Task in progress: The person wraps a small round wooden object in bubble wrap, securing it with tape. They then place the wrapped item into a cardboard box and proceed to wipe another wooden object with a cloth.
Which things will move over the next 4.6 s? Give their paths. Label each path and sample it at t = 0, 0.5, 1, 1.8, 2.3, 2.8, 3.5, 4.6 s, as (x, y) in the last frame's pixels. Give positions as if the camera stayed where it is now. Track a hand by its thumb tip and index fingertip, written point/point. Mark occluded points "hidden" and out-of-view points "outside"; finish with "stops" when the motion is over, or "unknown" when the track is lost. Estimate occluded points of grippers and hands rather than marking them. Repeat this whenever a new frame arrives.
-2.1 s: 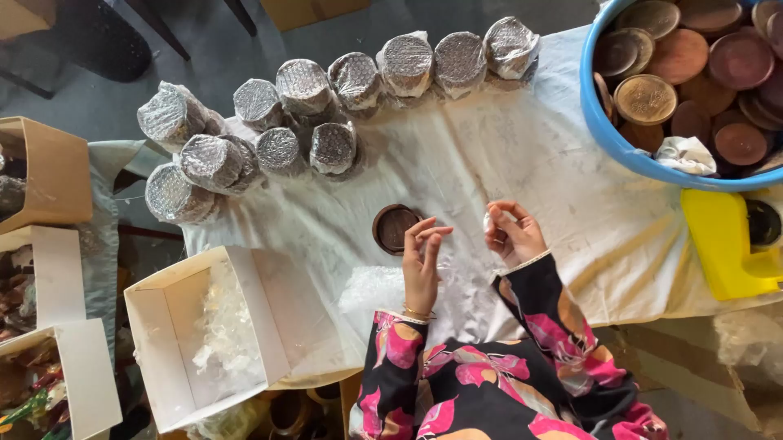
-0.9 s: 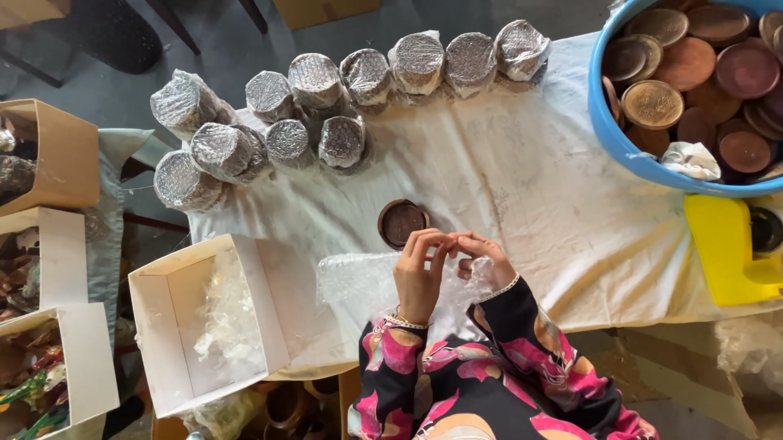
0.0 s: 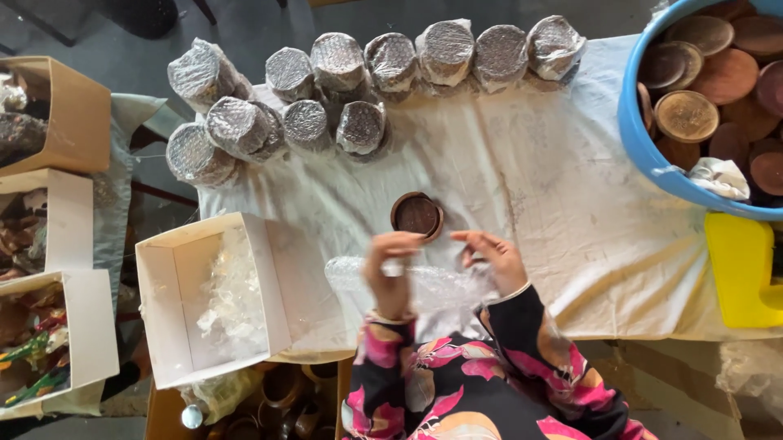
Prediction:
clear bubble wrap sheet: (426, 291) (430, 292) (433, 289) (453, 276) (448, 273) (454, 279) (459, 279) (436, 291)
left hand: (410, 245)/(408, 243) (231, 298)/(207, 299) (333, 254)/(343, 243) (460, 235)/(454, 231) (436, 221)/(441, 212) (459, 231)/(435, 217) (460, 232)/(431, 226) (487, 249)/(471, 240)
right hand: (473, 238)/(458, 239) (522, 214)/(512, 215) (513, 213)/(499, 216) (476, 245)/(481, 224) (473, 237)/(477, 226) (477, 232)/(487, 206) (509, 229)/(503, 227) (498, 219)/(496, 220)

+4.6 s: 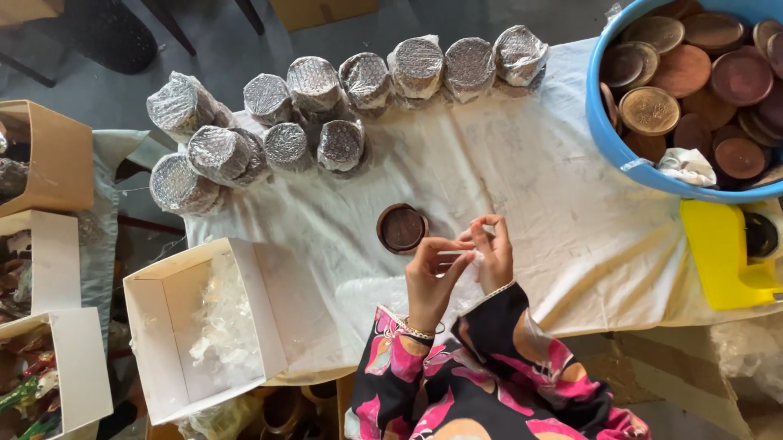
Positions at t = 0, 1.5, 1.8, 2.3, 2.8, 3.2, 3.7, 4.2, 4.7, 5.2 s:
clear bubble wrap sheet: (422, 299) (440, 305) (442, 304) (438, 306) (435, 309) (422, 312) (419, 316) (428, 308) (419, 315) (420, 295)
left hand: (467, 255)/(451, 247) (449, 262)/(452, 244) (447, 258)/(446, 248) (442, 269)/(441, 261) (432, 260)/(435, 248) (266, 294)/(251, 289) (211, 340)/(199, 329) (220, 355)/(214, 356) (212, 346)/(208, 339) (494, 319)/(475, 260)
right hand: (477, 224)/(476, 225) (463, 247)/(450, 251) (458, 253)/(451, 248) (460, 262)/(460, 234) (455, 254)/(440, 230) (462, 243)/(453, 225) (462, 244)/(453, 230) (474, 233)/(464, 223) (476, 235)/(468, 226) (477, 222)/(470, 213)

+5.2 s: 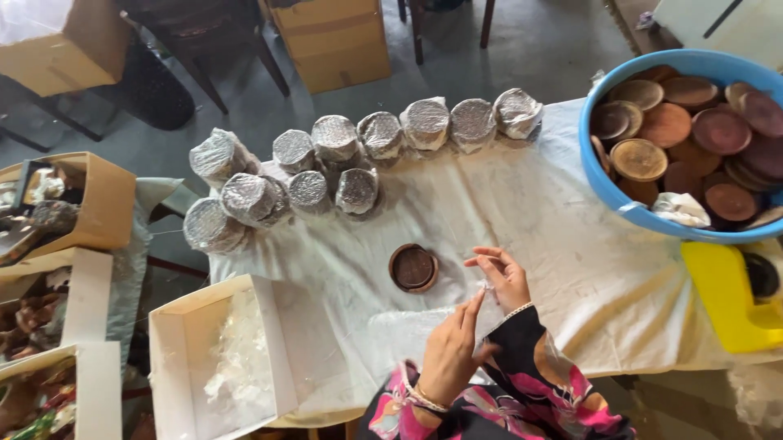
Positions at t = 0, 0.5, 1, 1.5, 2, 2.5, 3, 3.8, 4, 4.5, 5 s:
clear bubble wrap sheet: (428, 330) (452, 311) (453, 305) (452, 297) (432, 312) (427, 321) (445, 280) (398, 303) (414, 296) (444, 274) (452, 266)
left hand: (499, 351)/(480, 292) (443, 288)/(437, 265) (445, 287)/(443, 270) (428, 271)/(425, 255) (425, 263)/(407, 244) (437, 278)/(424, 272) (396, 278)/(387, 270) (458, 302)/(465, 278) (477, 311)/(475, 291) (453, 302)/(436, 275) (493, 297)/(490, 270)
right hand: (482, 260)/(476, 252) (470, 273)/(470, 254) (489, 257)/(491, 252) (487, 279)/(487, 248) (473, 283)/(462, 295) (452, 301)/(456, 288) (509, 251)/(503, 239) (470, 273)/(453, 263) (469, 279)/(463, 275) (503, 274)/(501, 268) (510, 287)/(515, 273)

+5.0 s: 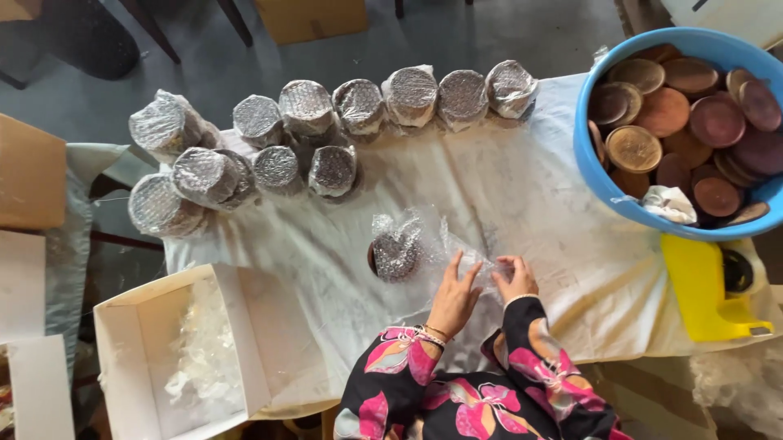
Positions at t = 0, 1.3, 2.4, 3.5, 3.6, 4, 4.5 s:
round wooden coaster holder: (394, 255) (394, 255) (424, 259) (463, 226) (462, 226) (460, 239) (460, 242)
left hand: (482, 291)/(481, 263) (378, 287)/(356, 246) (444, 285)/(388, 246) (488, 336)/(482, 292) (486, 338)/(479, 295) (482, 338)/(479, 299) (481, 335)/(468, 288)
right hand: (495, 275)/(501, 261) (456, 293)/(459, 252) (457, 263)/(451, 251) (468, 244)/(477, 208) (464, 248)/(464, 216) (464, 261)/(450, 247) (466, 272)/(457, 248)

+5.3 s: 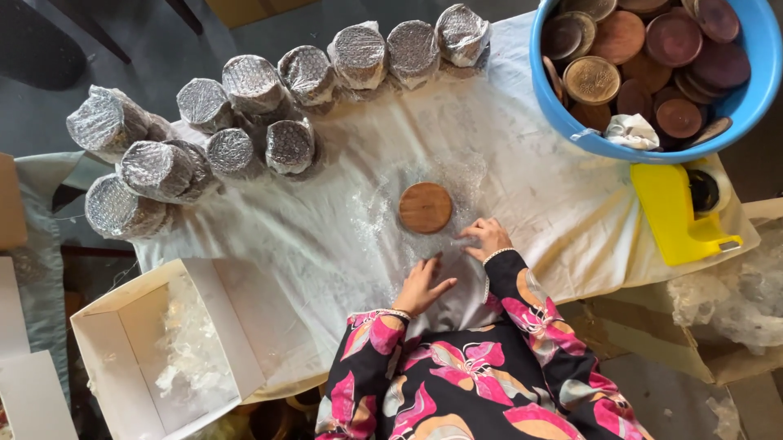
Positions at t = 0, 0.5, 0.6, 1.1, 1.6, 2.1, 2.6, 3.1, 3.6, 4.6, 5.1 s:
left hand: (455, 282)/(441, 255) (449, 265)/(443, 251) (457, 264)/(451, 251) (463, 249)/(460, 249) (458, 244)/(456, 245) (452, 242)/(453, 244) (458, 246)/(457, 242) (463, 254)/(464, 249) (470, 268)/(468, 261) (457, 254)/(452, 227) (452, 247)/(447, 235)
right hand: (464, 250)/(458, 237) (477, 259)/(475, 246) (473, 259)/(474, 246) (470, 250)/(471, 243) (465, 252)/(468, 241) (466, 249)/(470, 241) (463, 239)/(467, 236) (460, 236)/(471, 234) (466, 230)/(476, 230) (456, 244)/(459, 237) (467, 224)/(469, 200)

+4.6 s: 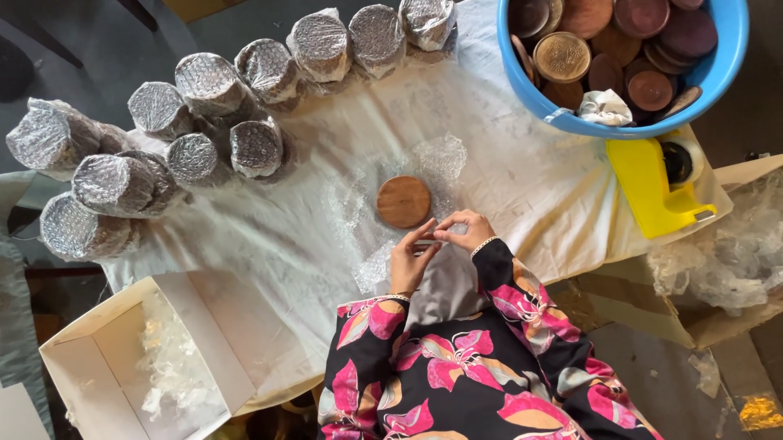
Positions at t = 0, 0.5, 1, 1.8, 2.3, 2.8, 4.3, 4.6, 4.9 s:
clear bubble wrap sheet: (403, 213) (406, 211) (401, 207) (406, 198) stops
left hand: (440, 246)/(432, 218) (433, 240)/(427, 228) (413, 221)/(408, 220) (403, 202)/(379, 196) (398, 201)/(380, 198) (394, 200)/(378, 196) (391, 206)/(380, 196) stops
right hand: (439, 235)/(441, 228) (447, 215)/(448, 190) (445, 217)/(445, 206) (415, 204)/(411, 193) (413, 209)/(415, 202) (410, 216)/(401, 201) (414, 222)/(400, 197) (402, 232)/(399, 208) (395, 235)/(397, 207)

